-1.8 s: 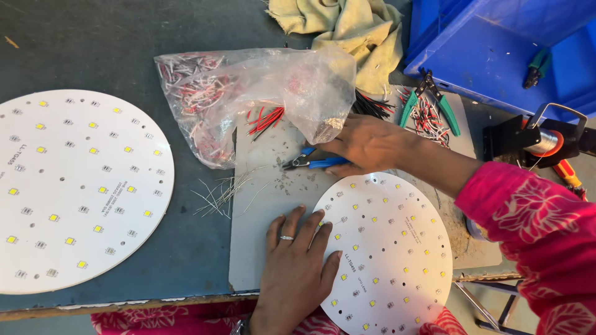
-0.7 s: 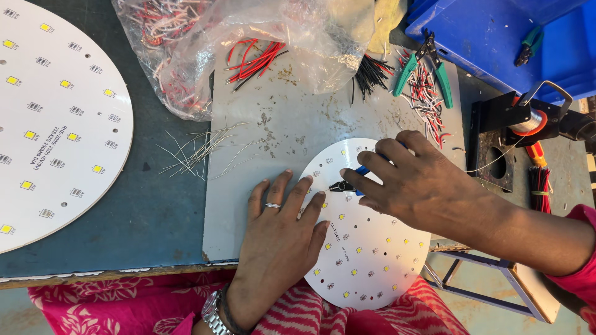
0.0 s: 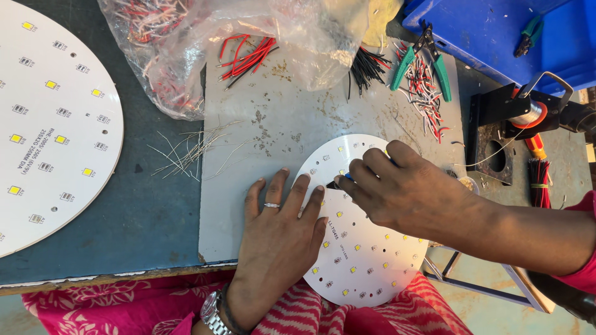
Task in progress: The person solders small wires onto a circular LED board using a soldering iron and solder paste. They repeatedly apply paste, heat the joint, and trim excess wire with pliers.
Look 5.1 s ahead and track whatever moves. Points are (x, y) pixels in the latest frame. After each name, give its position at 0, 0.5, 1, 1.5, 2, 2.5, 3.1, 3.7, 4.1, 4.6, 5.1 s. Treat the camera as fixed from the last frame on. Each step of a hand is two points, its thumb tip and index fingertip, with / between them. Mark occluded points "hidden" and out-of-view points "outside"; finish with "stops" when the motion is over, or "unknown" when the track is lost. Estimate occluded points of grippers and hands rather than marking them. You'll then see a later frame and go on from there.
blue-handled cutting pliers: (343, 181) (414, 145) (367, 100) (375, 106) stops
small round tub of solder paste: (465, 184) (465, 184) (465, 184) (465, 184) (465, 184) (465, 184) (465, 184) (432, 185) (444, 220) (436, 228) (445, 231)
left hand: (323, 223)/(316, 190) (317, 210)/(311, 190) (302, 213)/(299, 184) (302, 211)/(297, 184) (278, 182)/(283, 170) (290, 177)/(286, 174) (350, 208)/(344, 207) (370, 212)/(369, 209) (393, 226)/(395, 220) (401, 211)/(406, 206) (397, 220)/(401, 215)
right hand: (374, 200)/(341, 170) (414, 167)/(411, 140) (345, 133)/(348, 118) (326, 191)/(324, 186) (313, 183)/(311, 174) (318, 191)/(316, 174) (376, 216)/(386, 212) (403, 195)/(459, 171) (408, 233)/(470, 201) (384, 243)/(481, 214) (386, 244)/(491, 225)

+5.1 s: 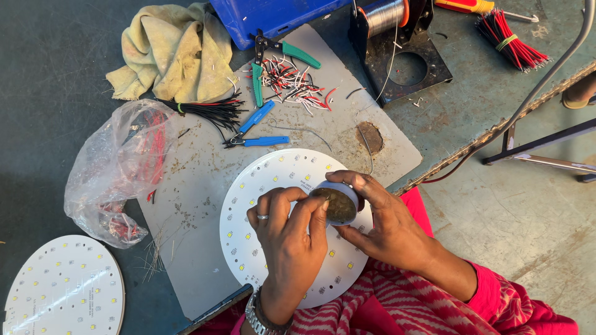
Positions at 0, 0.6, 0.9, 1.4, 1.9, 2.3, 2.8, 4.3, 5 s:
small round tub of solder paste: (334, 204) (331, 209) (329, 213) (333, 216) (342, 197) (374, 140) (364, 139) (352, 137) (352, 137)
left hand: (324, 207)/(320, 202) (300, 205)/(299, 203) (299, 208)/(296, 206) (302, 217)/(298, 212) (279, 218)/(276, 216) (256, 208)/(252, 205) (271, 201)/(266, 199) (267, 220)/(265, 199) (271, 220)/(268, 197)
right hand: (333, 231)/(355, 177) (335, 238)/(365, 153) (333, 243)/(358, 148) (338, 244)/(358, 146) (349, 224)/(373, 135) (379, 160)/(414, 97) (376, 162)/(403, 98) (402, 144)/(422, 102) unknown

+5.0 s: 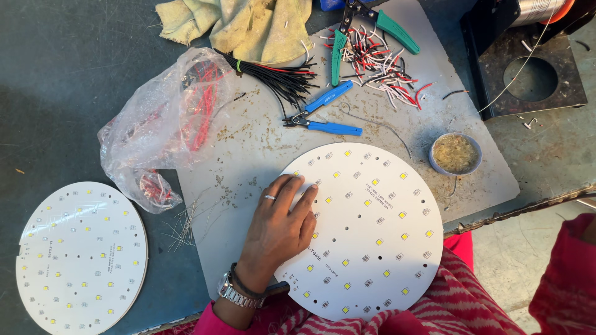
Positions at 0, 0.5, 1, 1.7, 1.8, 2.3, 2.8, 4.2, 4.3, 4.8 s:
blue-handled soldering iron: hidden hidden (494, 169) (407, 165) (405, 171) (422, 164) (415, 170) (405, 181) (405, 182) (413, 177)
left hand: (310, 212)/(313, 187) (313, 211)/(314, 186) (322, 207)/(320, 182) (328, 207)/(323, 183) (327, 207)/(323, 183) (327, 206)/(323, 183) (327, 206)/(321, 183) (328, 213)/(318, 207) stops

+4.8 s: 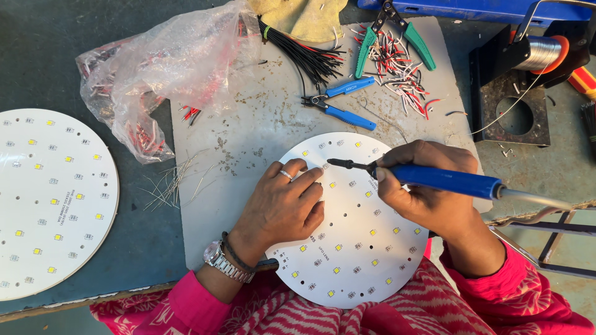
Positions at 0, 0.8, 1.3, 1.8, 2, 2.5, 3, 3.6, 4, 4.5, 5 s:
left hand: (321, 203)/(312, 193) (310, 187)/(313, 175) (316, 193)/(317, 171) (317, 194)/(317, 171) (316, 194)/(317, 171) (317, 194)/(317, 171) (316, 193)/(317, 172) (315, 192)/(312, 173) stops
right hand: (377, 168)/(389, 163) (376, 166)/(385, 164) (380, 163)/(387, 158) (376, 163)/(383, 160) (375, 163)/(382, 160) (381, 160)/(386, 157) (376, 161)/(382, 159) (386, 157)/(392, 155) (383, 158)/(390, 155) (377, 161)/(383, 158) (375, 162)/(381, 159)

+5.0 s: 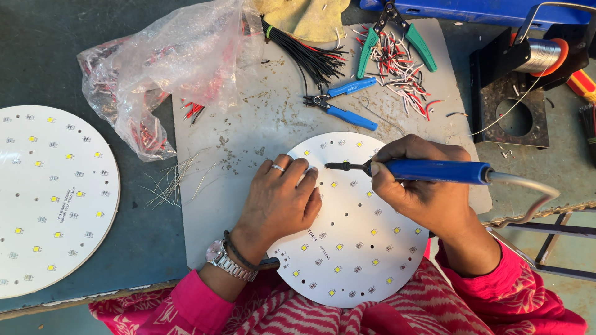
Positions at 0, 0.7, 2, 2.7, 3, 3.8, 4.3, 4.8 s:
blue-handled cutting pliers: (340, 102) (340, 102) (340, 102) (340, 102) (340, 102) (357, 97) (287, 48) (291, 116)
blue-handled soldering iron: (412, 169) (416, 168) (423, 170) (417, 170) (431, 171) (566, 229) (493, 216) (512, 224)
right hand: (377, 162)/(383, 159) (380, 160)/(386, 157) (385, 162)/(393, 158) (380, 162)/(386, 160) (395, 163)/(400, 160) (567, 222)/(566, 219) (488, 210)/(486, 201) (514, 226)/(511, 220)

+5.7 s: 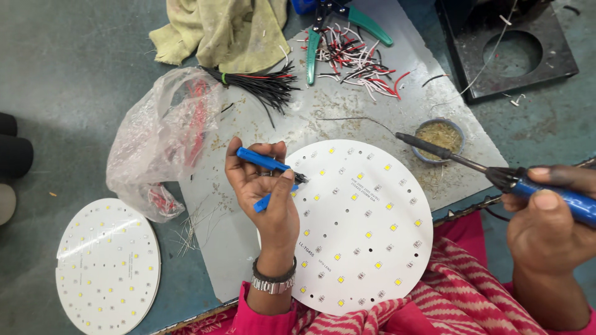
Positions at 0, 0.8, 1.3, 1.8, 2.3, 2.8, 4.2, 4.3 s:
blue-handled cutting pliers: (274, 177) (285, 157) (280, 141) (283, 136) (280, 131) (279, 129) (275, 146) (276, 146)
blue-handled soldering iron: (521, 184) (440, 226) (396, 200) (383, 194) (360, 174) (359, 176) (498, 159) (498, 159)
left hand: (292, 172)/(237, 140) (329, 144)/(282, 120) (337, 128)/(285, 107) (338, 121)/(289, 104) (333, 114)/(286, 99) (331, 110)/(284, 98) (325, 127)/(277, 113) (326, 128)/(278, 113)
right hand: (546, 196)/(543, 188) (407, 221)/(410, 204) (362, 198)/(366, 185) (347, 196)/(350, 185) (332, 186)/(334, 174) (333, 185)/(335, 176) (469, 155)/(472, 147) (470, 155)/(474, 148)

